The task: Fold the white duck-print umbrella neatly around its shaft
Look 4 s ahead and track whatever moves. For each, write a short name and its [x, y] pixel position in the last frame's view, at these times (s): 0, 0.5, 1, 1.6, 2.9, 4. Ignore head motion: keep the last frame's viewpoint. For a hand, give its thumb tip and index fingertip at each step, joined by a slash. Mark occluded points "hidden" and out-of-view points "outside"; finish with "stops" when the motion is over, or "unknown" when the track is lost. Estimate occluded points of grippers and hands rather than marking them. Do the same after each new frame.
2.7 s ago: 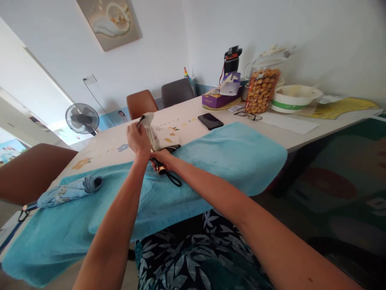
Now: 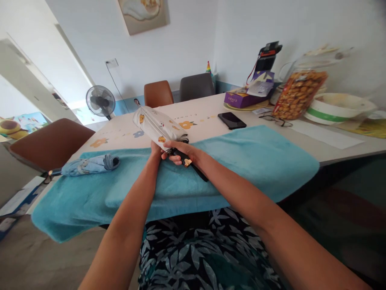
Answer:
white duck-print folding umbrella: [160, 132] [168, 131] [162, 137] [163, 133] [181, 132] [176, 130]
right hand: [161, 142]/[163, 149] [163, 144]/[168, 148] [161, 155]/[166, 157] [160, 152]/[160, 155] [166, 144]/[170, 145] [169, 145]/[172, 145]

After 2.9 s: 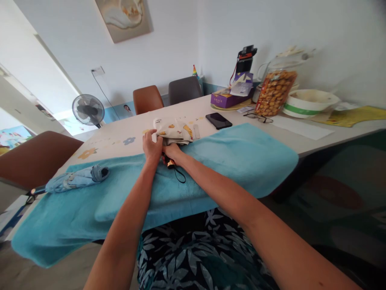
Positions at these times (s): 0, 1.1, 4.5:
white duck-print folding umbrella: [169, 136] [164, 135] [158, 130]
left hand: [160, 138]/[158, 132] [131, 141]/[127, 136] unknown
right hand: [155, 150]/[160, 150] [159, 150]/[161, 150] [159, 136]/[163, 142]

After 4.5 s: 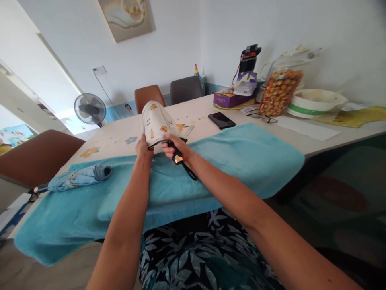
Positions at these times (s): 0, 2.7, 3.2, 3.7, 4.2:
white duck-print folding umbrella: [161, 129] [147, 141] [151, 139] [157, 143] [153, 142]
right hand: [163, 135]/[166, 142] [147, 151]/[155, 164] [151, 145]/[155, 155] [149, 155]/[158, 162] [147, 162]/[150, 162]

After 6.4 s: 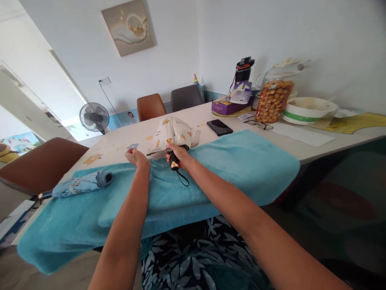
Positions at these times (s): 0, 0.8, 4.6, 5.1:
white duck-print folding umbrella: [171, 137] [161, 140] [169, 140] [159, 146]
right hand: [165, 145]/[168, 150] [155, 157]/[158, 161] stops

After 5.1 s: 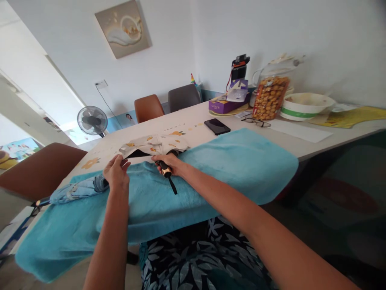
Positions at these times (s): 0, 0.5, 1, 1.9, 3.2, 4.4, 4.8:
white duck-print folding umbrella: [156, 148] [155, 148] [155, 146] [156, 140] [164, 138] [151, 152] [153, 151]
left hand: [123, 156]/[120, 156] [129, 165]/[125, 157] [140, 161]/[145, 149] [138, 163]/[141, 148] [159, 131]/[158, 133] [137, 142]/[142, 137] [142, 141]/[146, 139]

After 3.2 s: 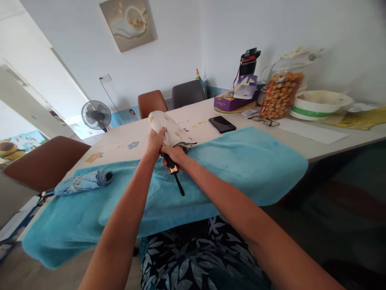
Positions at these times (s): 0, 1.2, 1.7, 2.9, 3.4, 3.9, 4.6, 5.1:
white duck-print folding umbrella: [167, 134] [154, 148] [156, 147] [158, 146] [162, 143] [164, 134] [172, 124] [172, 124]
left hand: [163, 127]/[161, 129] [140, 137]/[145, 133] [145, 137]/[149, 135] [179, 135]/[179, 137] unknown
right hand: [160, 150]/[161, 153] [149, 162]/[153, 164] [152, 162]/[154, 163] unknown

